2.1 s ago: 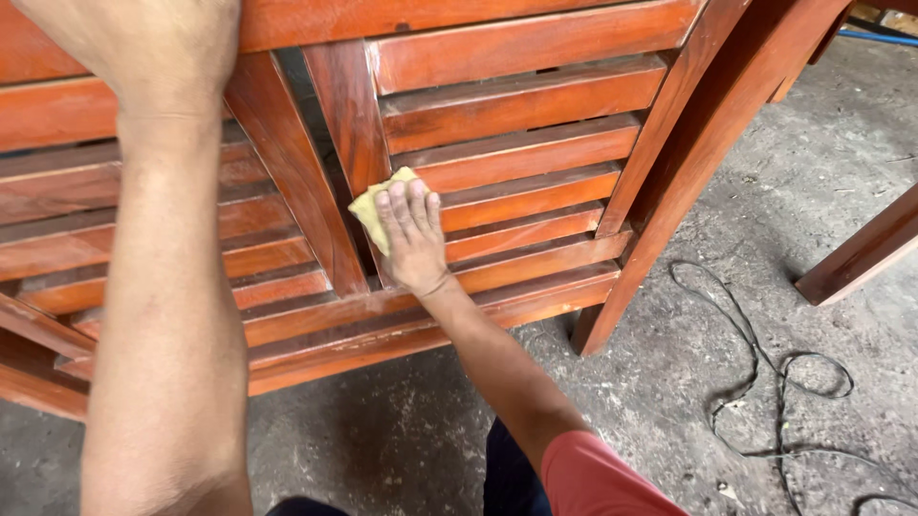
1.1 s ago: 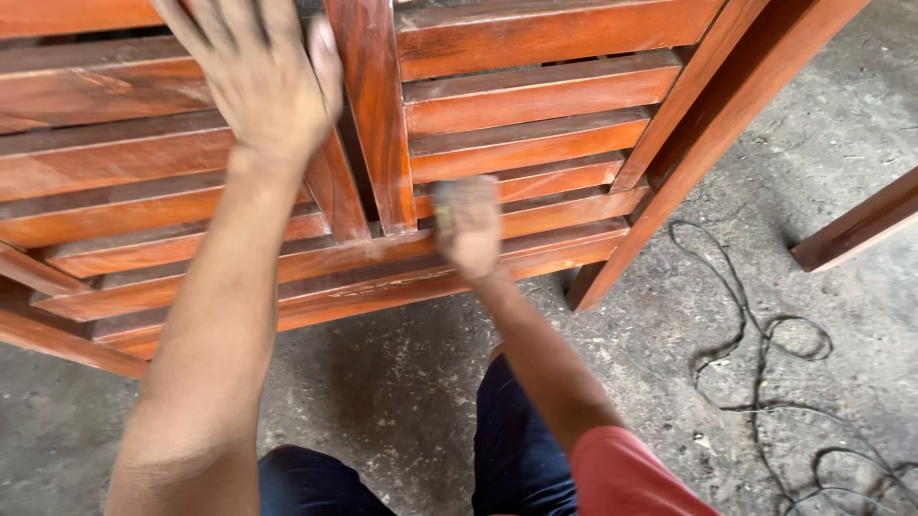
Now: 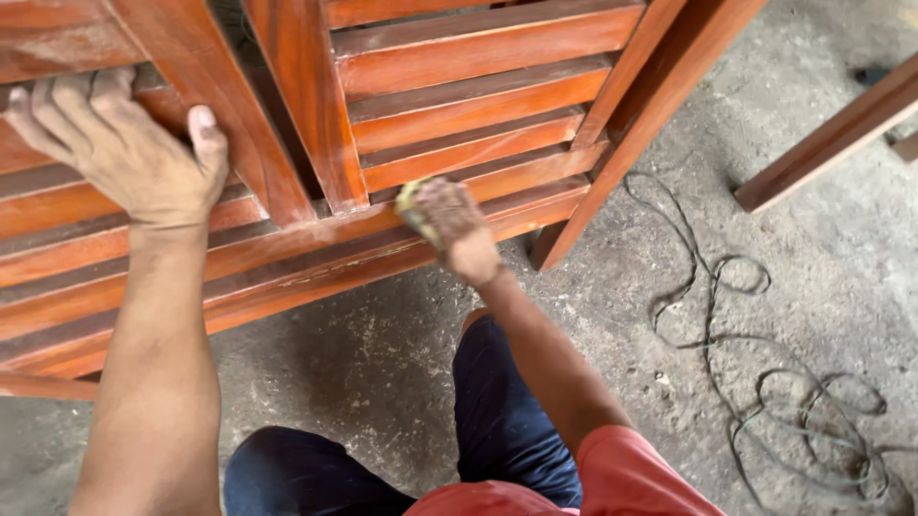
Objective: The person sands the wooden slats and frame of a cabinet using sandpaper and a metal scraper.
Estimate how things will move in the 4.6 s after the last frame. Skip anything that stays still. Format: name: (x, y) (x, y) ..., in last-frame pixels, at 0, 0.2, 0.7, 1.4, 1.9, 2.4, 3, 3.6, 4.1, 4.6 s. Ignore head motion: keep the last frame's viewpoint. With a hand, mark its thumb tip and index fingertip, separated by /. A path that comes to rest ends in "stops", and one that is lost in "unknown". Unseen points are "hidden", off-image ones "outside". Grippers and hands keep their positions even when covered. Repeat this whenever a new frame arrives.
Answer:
folded yellow and gray sandpaper: (419, 209) (599, 170) (562, 141) (592, 97) (542, 140) (546, 140) (562, 159) (572, 86) (583, 145) (570, 96)
left hand: (194, 113)/(128, 75) (190, 130)/(128, 99) (174, 120)/(121, 96) (177, 115)/(137, 107) (171, 115)/(134, 106) (169, 116)/(126, 96) (181, 119)/(137, 93) (177, 118)/(139, 103) (183, 122)/(142, 106) (275, 143)/(234, 106)
right hand: (442, 215)/(409, 199) (582, 183)/(596, 162) (545, 167)/(564, 128) (566, 117)/(598, 88) (528, 152)/(522, 132) (561, 147)/(557, 120) (566, 172)/(564, 137) (589, 103)/(574, 71) (585, 157)/(580, 119) (571, 102)/(579, 74)

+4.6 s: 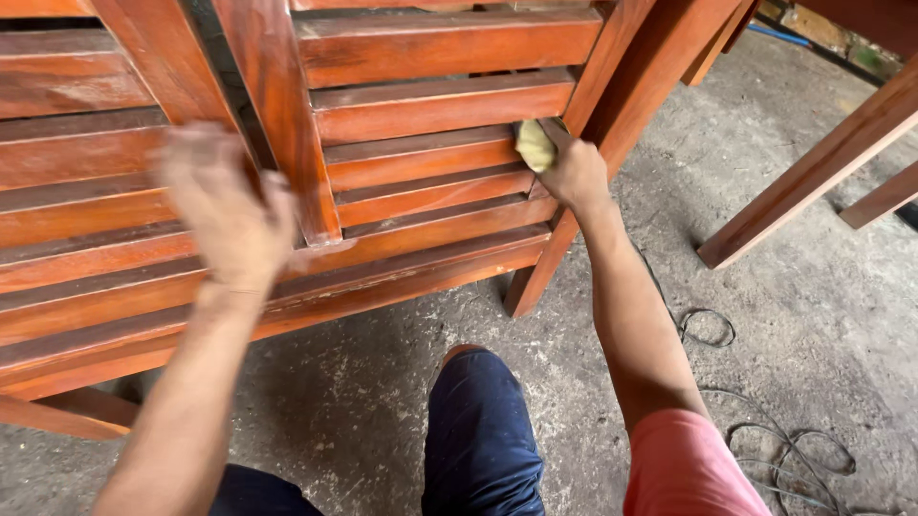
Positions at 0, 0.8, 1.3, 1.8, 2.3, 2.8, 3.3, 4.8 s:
folded yellow and gray sandpaper: (536, 145) (575, 100) (572, 90) (604, 38) (624, 36) (633, 13) (545, 160) (592, 199)
left hand: (266, 174)/(231, 140) (444, 137)/(390, 116) (447, 124)/(396, 122) (456, 124)/(398, 112) (453, 116)/(395, 103) (453, 122)/(394, 105) (449, 115)/(391, 113) (439, 111)/(390, 110)
right hand: (537, 150)/(544, 127) (597, 130)/(614, 141) (605, 108)/(601, 90) (601, 61)/(606, 28) (645, 60)/(646, 31) (637, 71)/(639, 37) (552, 176)/(542, 142) (599, 222)/(563, 183)

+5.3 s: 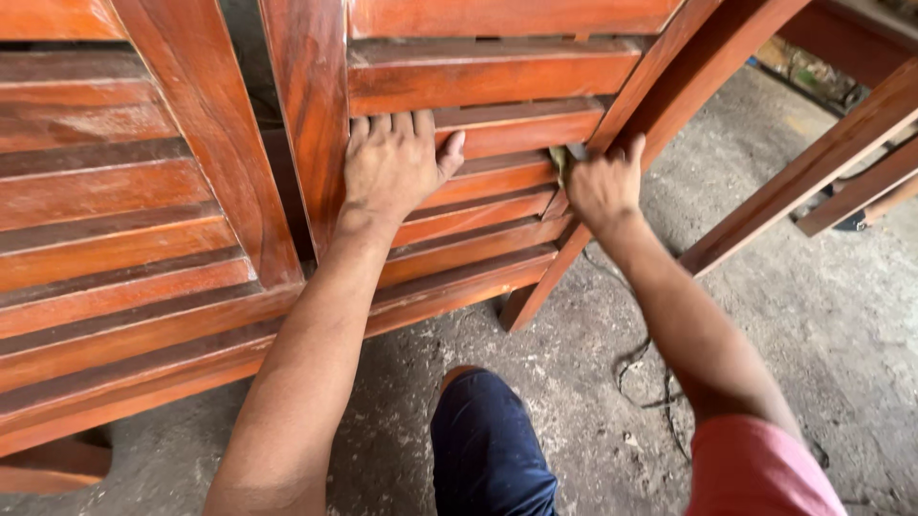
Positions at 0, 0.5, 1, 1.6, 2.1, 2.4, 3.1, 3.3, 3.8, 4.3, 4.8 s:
folded yellow and gray sandpaper: (564, 162) (577, 167) (571, 162) (567, 159) (579, 152) (504, 173) (562, 156) (564, 163) (571, 157) (602, 183) (622, 160)
left hand: (459, 133)/(407, 132) (458, 123)/(408, 123) (457, 124)/(408, 117) (455, 126)/(404, 131) (453, 124)/(400, 128) (453, 124)/(402, 129) (449, 130)/(402, 133) (448, 129)/(399, 133) (447, 133)/(398, 132) (440, 121)/(390, 118) (440, 120)/(389, 117)
right hand: (577, 155)/(569, 142) (567, 153)/(581, 137) (585, 171)/(561, 130) (562, 179)/(567, 142) (577, 156)/(578, 165) (509, 183)/(510, 172) (561, 150)/(577, 165) (569, 171)/(566, 148) (574, 173)/(565, 150) (601, 192)/(594, 169) (613, 186)/(617, 156)

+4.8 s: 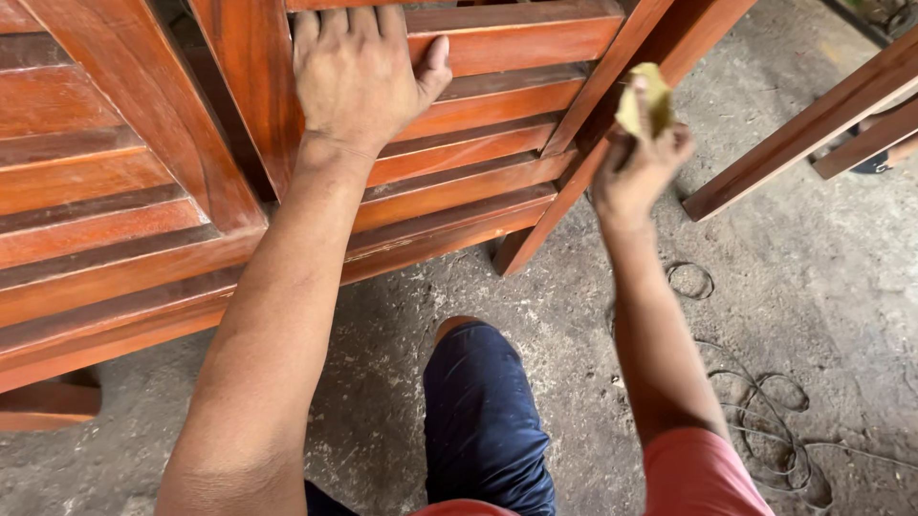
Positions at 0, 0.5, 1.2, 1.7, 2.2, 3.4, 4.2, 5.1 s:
folded yellow and gray sandpaper: (644, 102) (546, 152) (524, 170) (534, 182) (441, 195) (400, 156) (346, 164) (385, 170)
left hand: (433, 42)/(372, 37) (414, 55)/(366, 53) (421, 51)/(370, 49) (433, 85)/(386, 34) outside/(457, 462) (96, 108)/outside (215, 95)/(82, 53) (221, 105)/(95, 71)
right hand: (631, 133)/(639, 97) (533, 173)/(538, 153) (532, 173)/(542, 158) (521, 195)/(520, 193) (417, 177)/(413, 189) (375, 182)/(380, 177) (332, 183)/(321, 187) (373, 196)/(378, 162)

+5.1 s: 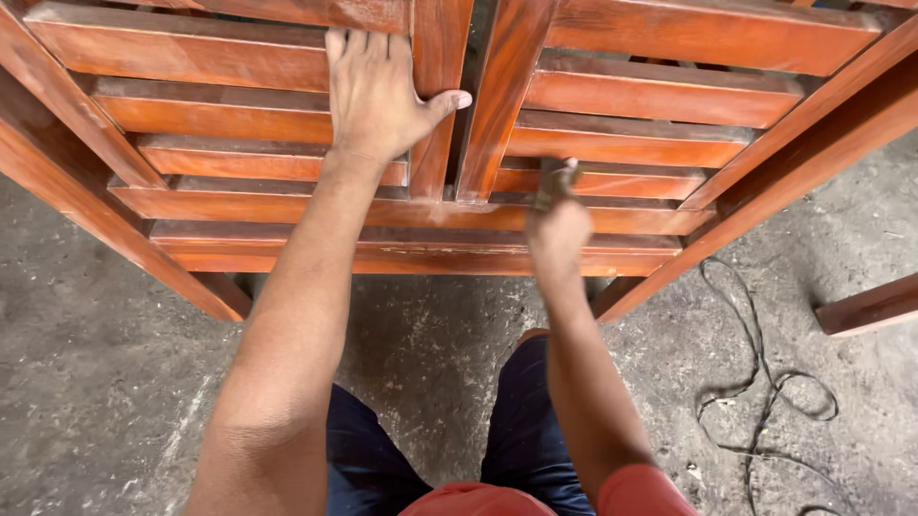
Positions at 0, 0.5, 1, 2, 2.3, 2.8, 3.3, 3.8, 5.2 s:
folded yellow and gray sandpaper: (554, 182) (695, 18) (514, 227) (564, 32) (533, 1) outside outside (475, 111) (505, 77)
left hand: (468, 104)/(398, 64) (468, 100)/(395, 59) (456, 82)/(408, 67) (562, 50)/outside (559, 15)/outside outside outside (493, 160)/(488, 120) (533, 106)/(537, 58)
right hand: (536, 200)/(549, 174) (628, 69)/(663, 31) (526, 239)/(520, 220) unknown

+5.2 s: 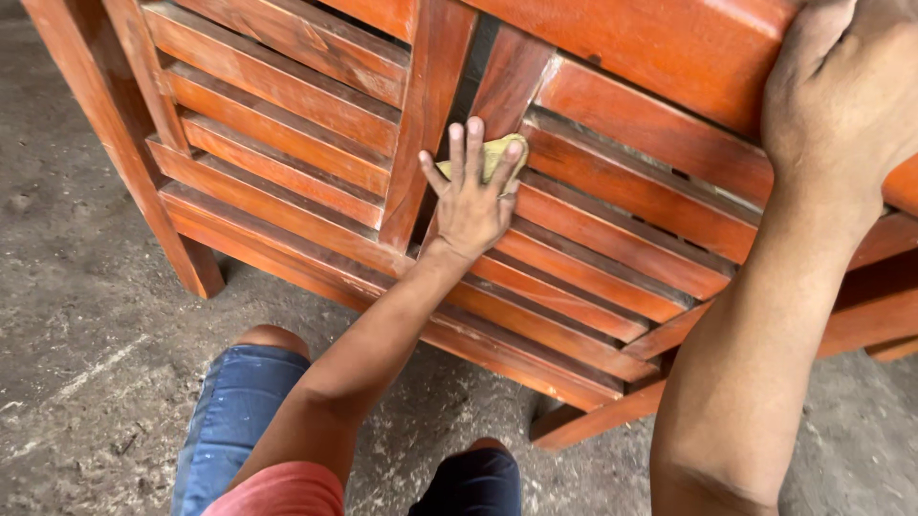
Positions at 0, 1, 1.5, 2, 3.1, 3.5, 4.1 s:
folded yellow and gray sandpaper: (488, 159) (481, 170) (463, 189) (487, 167) (423, 148) (446, 226) (474, 175)
left hand: (507, 192)/(515, 153) (489, 207)/(497, 173) (493, 206)/(502, 172) (507, 196)/(520, 162) (441, 182)/(445, 141) (472, 235)/(466, 199) (481, 204)/(483, 167)
right hand: (851, 24)/(831, 55) (885, 4)/(857, 40) (876, 18)/(843, 30) (878, 17)/(841, 37) (883, 11)/(846, 25) outside/(841, 32) outside/(839, 26)

